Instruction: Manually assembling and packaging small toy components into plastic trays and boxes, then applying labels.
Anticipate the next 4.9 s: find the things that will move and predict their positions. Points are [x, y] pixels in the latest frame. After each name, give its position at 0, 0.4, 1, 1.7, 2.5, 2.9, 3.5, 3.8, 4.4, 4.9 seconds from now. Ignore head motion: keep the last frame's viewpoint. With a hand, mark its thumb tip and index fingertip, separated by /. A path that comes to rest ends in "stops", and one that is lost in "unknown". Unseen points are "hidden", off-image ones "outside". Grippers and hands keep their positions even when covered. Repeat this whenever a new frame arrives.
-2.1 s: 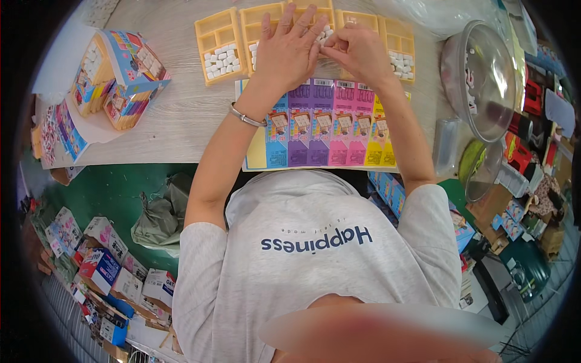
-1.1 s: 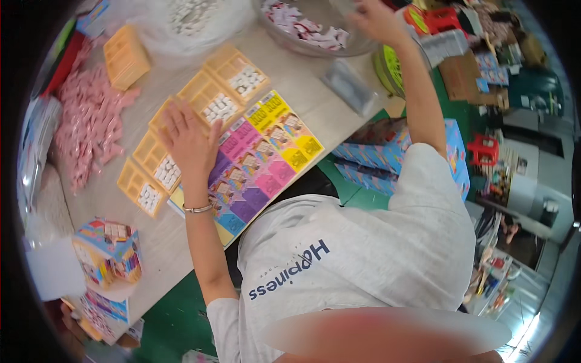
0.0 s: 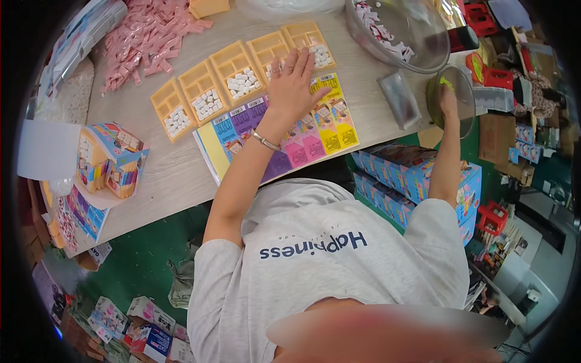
left hand: [323, 87]/[308, 53] [328, 98]/[308, 59] [197, 49]/[188, 46] [192, 60]/[193, 55] [179, 103]/[158, 87] [191, 106]/[153, 93] [188, 111]/[169, 93] [206, 88]/[196, 72] [232, 74]/[223, 55] [280, 55]/[264, 33]
right hand: [439, 85]/[440, 86] [437, 85]/[437, 80] [273, 17]/[268, 12] [222, 29]/[232, 23] [204, 28]/[203, 19] [162, 70]/[162, 63] [268, 26]/[273, 21] [235, 28]/[237, 21] [202, 32]/[199, 30] [319, 31]/[316, 28]

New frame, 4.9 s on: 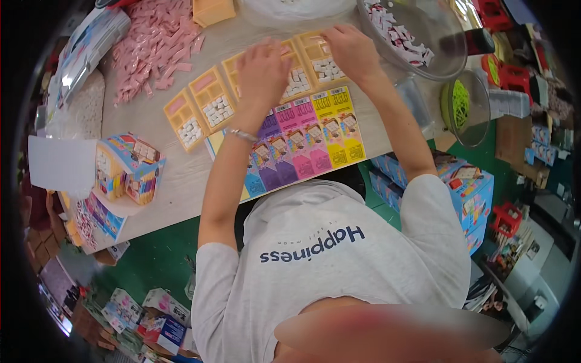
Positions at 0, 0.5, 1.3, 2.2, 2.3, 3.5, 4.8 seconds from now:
strawberry print sachet: hidden hidden [375, 82] [322, 100] [319, 103] hidden [280, 131]
left hand: [291, 63]/[273, 41] [332, 67]/[313, 35] [363, 92]/[362, 62] [328, 106]/[330, 101] [325, 105]/[327, 101] [277, 95]/[294, 83] [288, 47]/[280, 47]
right hand: [328, 37]/[325, 34] [427, 39]/[426, 36] [383, 74]/[375, 78] [334, 94]/[334, 87] [331, 102]/[332, 92] [421, 70]/[414, 64] [310, 34]/[311, 31]

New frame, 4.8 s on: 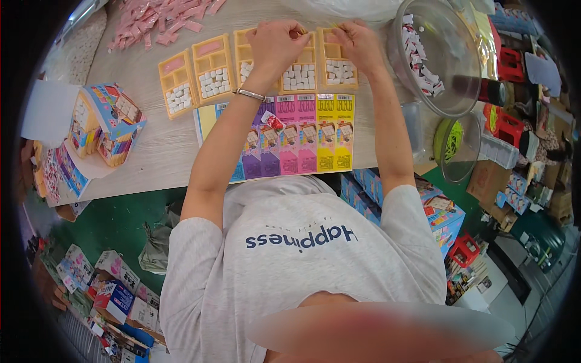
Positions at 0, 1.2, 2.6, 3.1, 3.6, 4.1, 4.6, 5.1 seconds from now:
yellow plastic tray: [177, 84] [177, 84] [177, 84] hidden hidden hidden hidden [173, 69]
left hand: [308, 36]/[299, 34] [351, 44]/[345, 45] [247, 34]/[243, 34] [176, 68]/[174, 63] [167, 73]/[167, 66] [175, 82]/[162, 69] [175, 80]/[164, 71] [196, 67]/[189, 55]
right hand: [334, 31]/[335, 28] [369, 22]/[357, 28] [300, 9]/[290, 12] [212, 44]/[218, 38] [204, 36]/[205, 35] [177, 58]/[181, 51] [169, 46]/[173, 35] [493, 116]/[489, 108]

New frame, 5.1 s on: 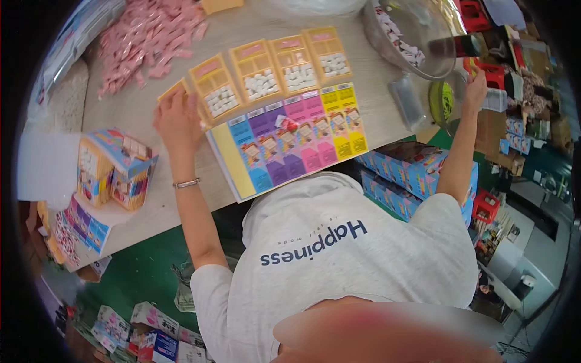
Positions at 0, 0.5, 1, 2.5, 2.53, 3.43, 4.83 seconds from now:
yellow plastic tray: [176, 98] [183, 111] stops
strawberry print sachet: [287, 123] [287, 124] [287, 124] hidden hidden [318, 35] [318, 35]
strawberry print sachet: hidden hidden hidden [400, 24] [390, 29] [286, 44] [287, 47]
strawberry print sachet: hidden hidden hidden hidden hidden [364, 10] [248, 51]
left hand: [197, 93]/[186, 83] [334, 47]/[321, 39] [286, 117]/[279, 109] [360, 42]/[355, 30] [367, 41]/[361, 32] [291, 59]/[283, 46] [265, 71]/[253, 50]
right hand: [474, 67]/[467, 62] [447, 96]/[450, 94] [301, 128]/[303, 122] [395, 25]/[394, 20] [391, 23]/[389, 18] [364, 15]/[359, 11] [386, 16]/[379, 14]

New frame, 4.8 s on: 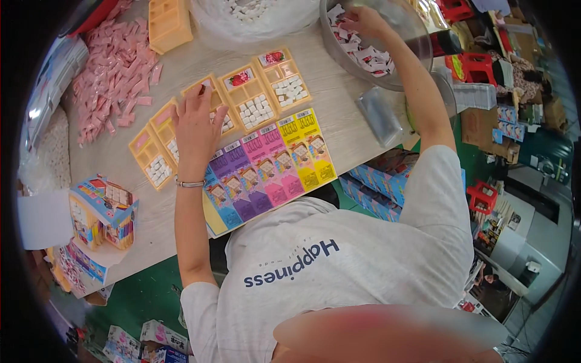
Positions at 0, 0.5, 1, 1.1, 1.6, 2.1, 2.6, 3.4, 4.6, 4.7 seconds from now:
strawberry print sachet: hidden [336, 21] [207, 106] [204, 109] [178, 101] [173, 108] [166, 117] stops
strawberry print sachet: hidden [333, 42] [179, 137] [172, 156] [166, 161] [145, 135] [142, 144] stops
left hand: [221, 107]/[208, 87] [296, 60]/[288, 37] [169, 141]/[173, 132] [163, 161]/[166, 154] [155, 165]/[160, 158] [144, 181]/[148, 174] [163, 165]/[166, 164] [171, 159]/[147, 138] [160, 165]/[133, 146] [115, 235]/[94, 187]
right hand: [351, 22]/[343, 20] [344, 25]/[342, 22] [209, 99]/[206, 98] [205, 99]/[205, 100] [178, 105]/[184, 89] [146, 130]/[147, 122] [191, 181]/[188, 174] [184, 105]/[176, 101] [195, 142]/[187, 134] [292, 128]/[288, 120]

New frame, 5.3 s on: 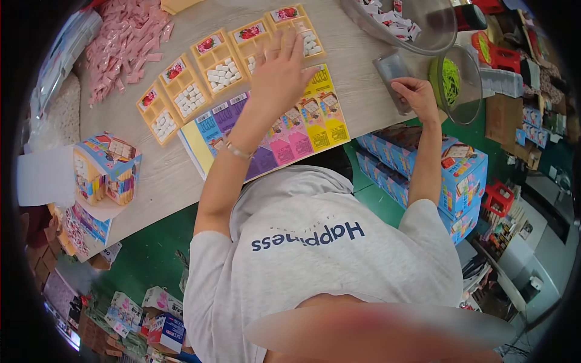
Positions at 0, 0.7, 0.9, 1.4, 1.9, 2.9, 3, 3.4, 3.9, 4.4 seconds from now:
yellow plastic tray: [252, 47] [252, 47] [252, 47] [252, 47] [252, 47] [252, 47] [252, 47] [258, 53] [260, 39] [269, 45]
yellow plastic tray: [298, 31] [298, 31] [298, 31] [298, 31] [302, 37] [314, 35] stops
clear plastic lid: hidden hidden [398, 80] [332, 76] [301, 35] [314, 35] stops
clear plastic lid: hidden hidden hidden hidden hidden [412, 74] [416, 72] [259, 48] [260, 39] [273, 46]
left hand: [311, 69]/[300, 40] [323, 87]/[311, 43] unknown
right hand: [393, 84]/[391, 83] [399, 93]/[396, 92] [398, 90]/[397, 91] [351, 70]/[344, 78] [315, 35]/[325, 35] [406, 85]/[403, 88] [407, 89]/[403, 94] [280, 53]/[285, 50] [388, 70]/[394, 60] [400, 92]/[397, 91]

